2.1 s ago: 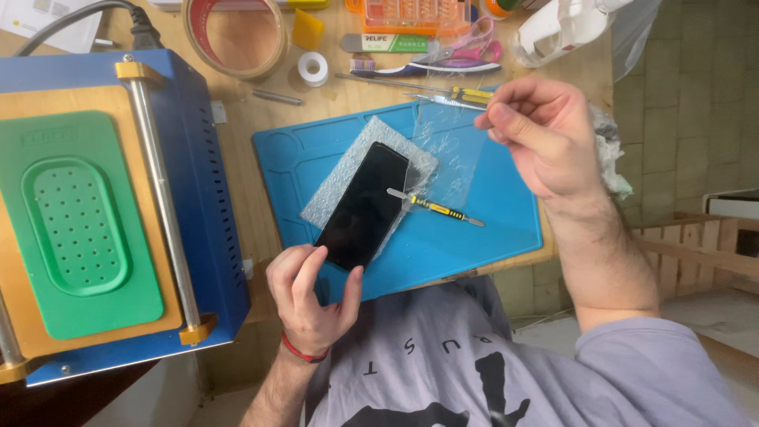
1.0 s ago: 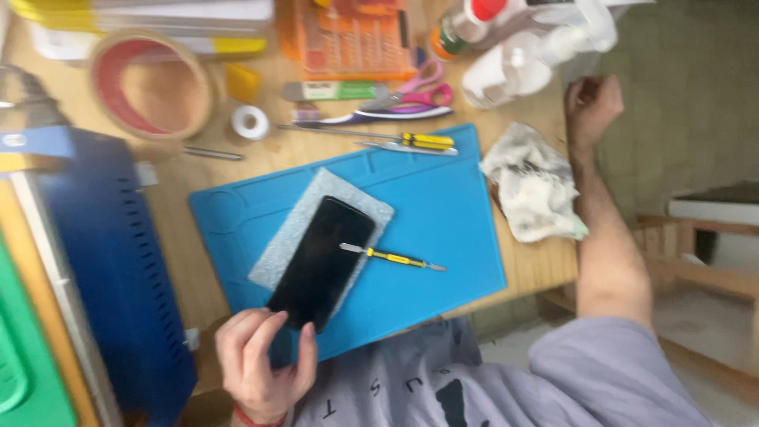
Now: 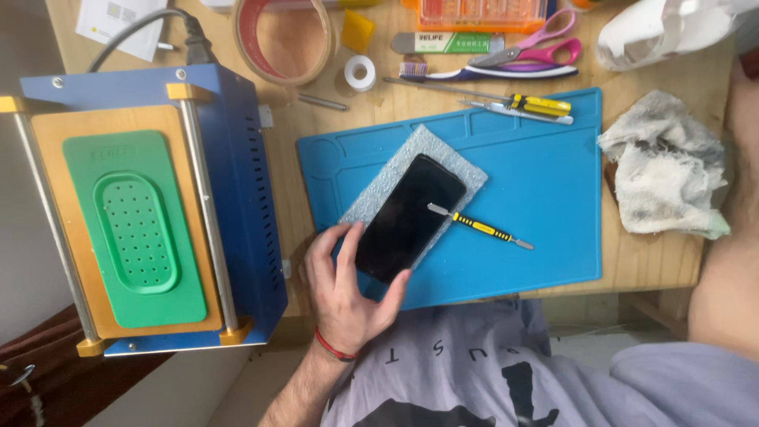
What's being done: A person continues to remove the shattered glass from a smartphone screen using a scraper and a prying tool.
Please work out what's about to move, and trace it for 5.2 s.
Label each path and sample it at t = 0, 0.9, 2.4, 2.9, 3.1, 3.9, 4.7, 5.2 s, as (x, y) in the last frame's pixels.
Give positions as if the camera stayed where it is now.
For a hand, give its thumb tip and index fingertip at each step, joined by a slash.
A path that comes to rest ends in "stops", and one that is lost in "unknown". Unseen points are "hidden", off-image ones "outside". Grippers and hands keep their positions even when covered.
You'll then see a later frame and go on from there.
black smartphone screen: (409, 218) (412, 226) (422, 258) (443, 320) (450, 321) (415, 349) (434, 341) (431, 338)
white foam pad: (401, 190) (401, 190) (430, 213) (452, 148) (466, 152) (437, 126) (458, 108) (468, 109)
yellow and black prying tool: (480, 227) (485, 230) (544, 205) stops
left hand: (406, 269)/(359, 229) (409, 264)/(365, 202) (392, 260)/(392, 256) (407, 310)/(410, 302) (416, 314)/(419, 301) (392, 335)/(368, 332) (407, 330)/(397, 323) (406, 333)/(391, 321)
right hand: (739, 49)/(738, 69) (476, 227)/(484, 221) (456, 202)/(456, 178) (494, 154)/(491, 147) (524, 171)/(529, 150) (470, 146)/(483, 132) (499, 117)/(521, 121) (505, 117)/(515, 98)

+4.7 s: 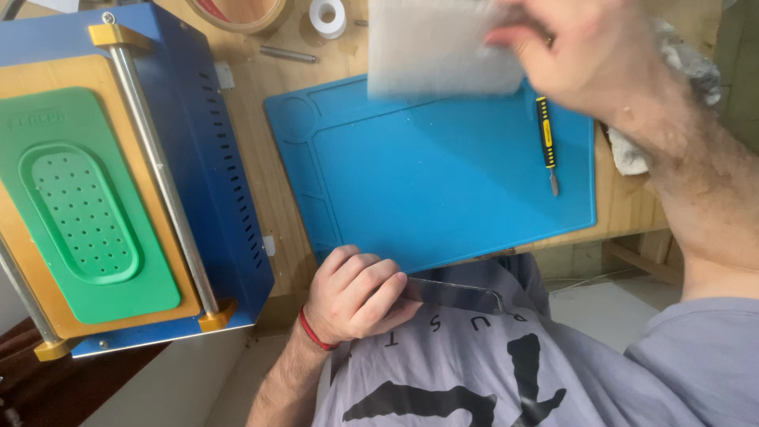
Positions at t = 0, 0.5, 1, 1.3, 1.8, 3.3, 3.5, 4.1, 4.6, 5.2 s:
black smartphone screen: (439, 294) (435, 292) (444, 293) (448, 253) (438, 184) (445, 202) (456, 206) (450, 203) (438, 230) (417, 225)
white foam pad: (445, 47) (453, 47) (451, 75) (425, 189) (409, 188) stops
left hand: (410, 285)/(399, 278) (409, 288)/(393, 277) (412, 286)/(400, 278) (431, 266)/(413, 235) (437, 231)/(384, 144) (359, 207)/(366, 217) (344, 210)/(355, 225) (385, 231)/(382, 207) (406, 220)/(407, 203) (405, 187)/(403, 198)
right hand: (492, 47)/(516, 49) (499, 44)/(510, 21) (483, 100)/(483, 78) (445, 154)/(440, 131) (480, 169)/(484, 146) (519, 196)/(519, 191) (520, 202)/(520, 196) (522, 199)/(523, 193) (473, 262)/(480, 258) (545, 123)/(546, 112)

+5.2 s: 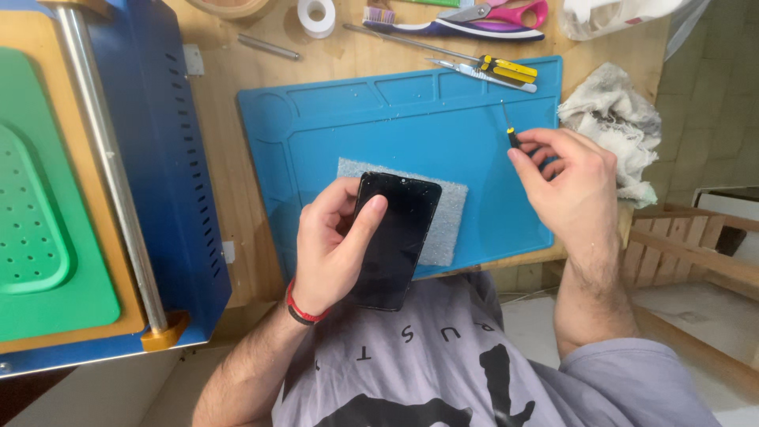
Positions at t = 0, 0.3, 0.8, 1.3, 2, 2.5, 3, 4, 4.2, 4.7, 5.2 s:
black smartphone screen: (391, 241) (404, 241) (406, 317) (425, 380) (429, 354) (404, 238) (409, 247) (413, 247) (417, 249) (414, 246) (416, 242)
yellow and black prying tool: (519, 152) (550, 84) (495, 61) (492, 48) stops
purple and white toothbrush: (453, 27) (453, 27) (453, 27) (453, 27) (453, 27) (448, 25) (458, 131) (465, 117) (435, 168) (477, 117) (450, 153)
left hand: (382, 201)/(378, 212) (393, 217)/(388, 222) (402, 291)/(402, 288) (400, 356)/(405, 344) (406, 336)/(409, 328) (395, 200)/(396, 201) (401, 212)/(399, 223) (407, 217)/(403, 227) (410, 224)/(411, 224) (405, 212)/(406, 220) (406, 209)/(397, 223)
right hand: (515, 150)/(516, 140) (540, 76)/(535, 70) (479, 45)/(481, 47) (355, 277)/(340, 258) (340, 283)/(320, 273) (433, 32)/(442, 10) (453, 128)/(460, 140) (433, 133)/(511, 112) (403, 201)/(472, 164) (431, 145)/(512, 121) (410, 184)/(482, 151)

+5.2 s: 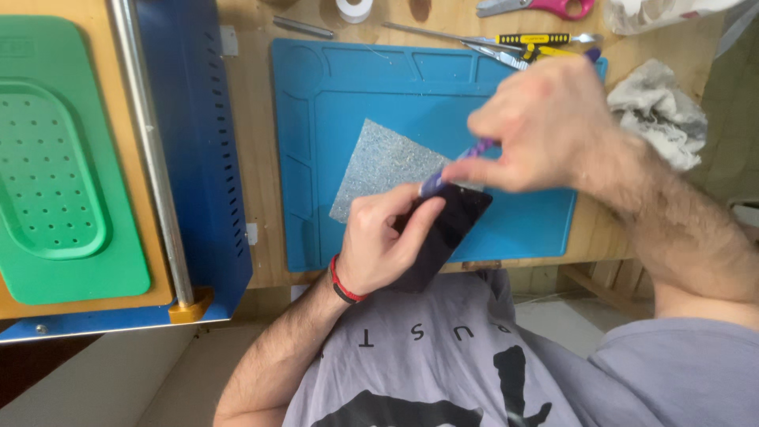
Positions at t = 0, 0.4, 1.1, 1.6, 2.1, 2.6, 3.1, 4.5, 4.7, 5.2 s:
purple and white toothbrush: (484, 145) (519, 112) (474, 145) (476, 167) (471, 107) (461, 123) (461, 123) (461, 123) (461, 123) (490, 137)
left hand: (433, 201)/(423, 214) (434, 200)/(431, 207) (440, 211)/(437, 213) (446, 216)/(429, 225) (442, 206)/(440, 206) (442, 206)/(438, 209) (441, 205)/(438, 205) (445, 208)/(433, 213) stops
right hand: (438, 176)/(515, 145) (465, 136)/(556, 117) (431, 159)/(505, 138) (438, 184)/(509, 157) (466, 111)/(460, 94) (438, 178)/(437, 181) (439, 179)/(446, 180) (456, 62)/(462, 61) (466, 64)/(462, 66) (499, 139)/(461, 132)

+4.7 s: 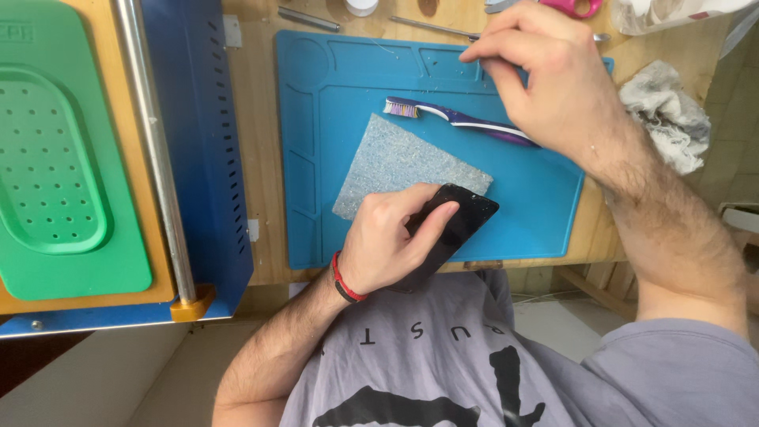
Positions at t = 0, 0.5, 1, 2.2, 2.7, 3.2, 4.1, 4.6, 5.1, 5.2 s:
black smartphone screen: (447, 237) (447, 239) (445, 240) (448, 244) (448, 246) (444, 247) (455, 212) (475, 160) (494, 183) (497, 182)
purple and white toothbrush: (468, 122) (498, 136) (504, 131) (490, 158) (517, 116) (511, 121) stops
silver scalpel scraper: (525, 63) (525, 63) (525, 63) (525, 63) (525, 63) (543, 47) outside outside outside outside
left hand: (449, 207)/(437, 211) (449, 207)/(435, 216) (449, 210)/(438, 215) (451, 215)/(445, 217) (456, 218)/(430, 231) (452, 218)/(442, 221) (468, 170)/(462, 173) (496, 120)/(489, 114) (508, 165)/(502, 158) (510, 166)/(506, 158)
right hand: (475, 63)/(471, 65) (506, 139)/(469, 131) (504, 142)/(506, 139) (456, 189)/(501, 161) (476, 119)/(499, 110) (522, 63)/(531, 68) (637, 86)/(629, 47) (602, 48)/(566, 26) (575, 102)/(564, 105) (577, 107)/(567, 110)

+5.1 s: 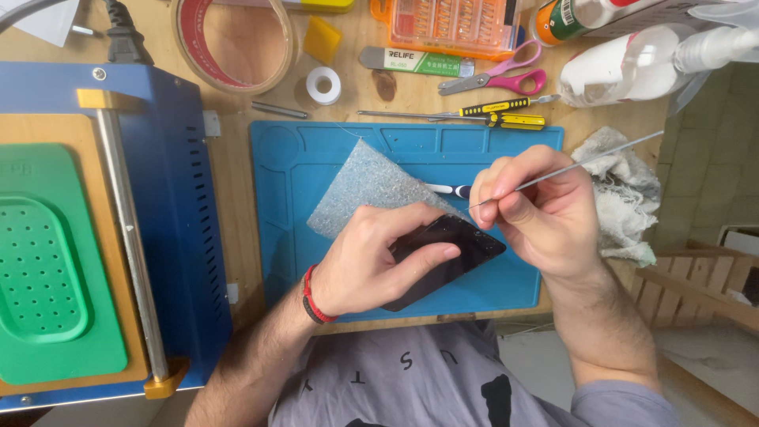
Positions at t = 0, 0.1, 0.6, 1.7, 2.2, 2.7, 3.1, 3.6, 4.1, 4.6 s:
black smartphone screen: (441, 261) (442, 262) (442, 257) (436, 279) (437, 282) (465, 274) (459, 270) stops
silver scalpel scraper: (567, 168) (564, 171) (571, 171) (546, 178) (544, 174) (557, 226) (570, 286) (514, 325) (522, 324) (521, 319)
left hand: (452, 246)/(448, 238) (452, 248)/(450, 239) (450, 255)/(440, 248) (443, 267)/(431, 271) (444, 270)/(445, 269) (460, 282)/(464, 267) (458, 278)/(465, 264) (455, 276)/(463, 261) stops
right hand: (502, 197)/(496, 195) (503, 201)/(499, 199) (503, 208)/(485, 203) (476, 224)/(476, 233) (480, 226)/(484, 232) (499, 261)/(507, 255) (514, 296)/(520, 275) (498, 302)/(492, 294) (490, 297)/(494, 293) (491, 296)/(497, 292)

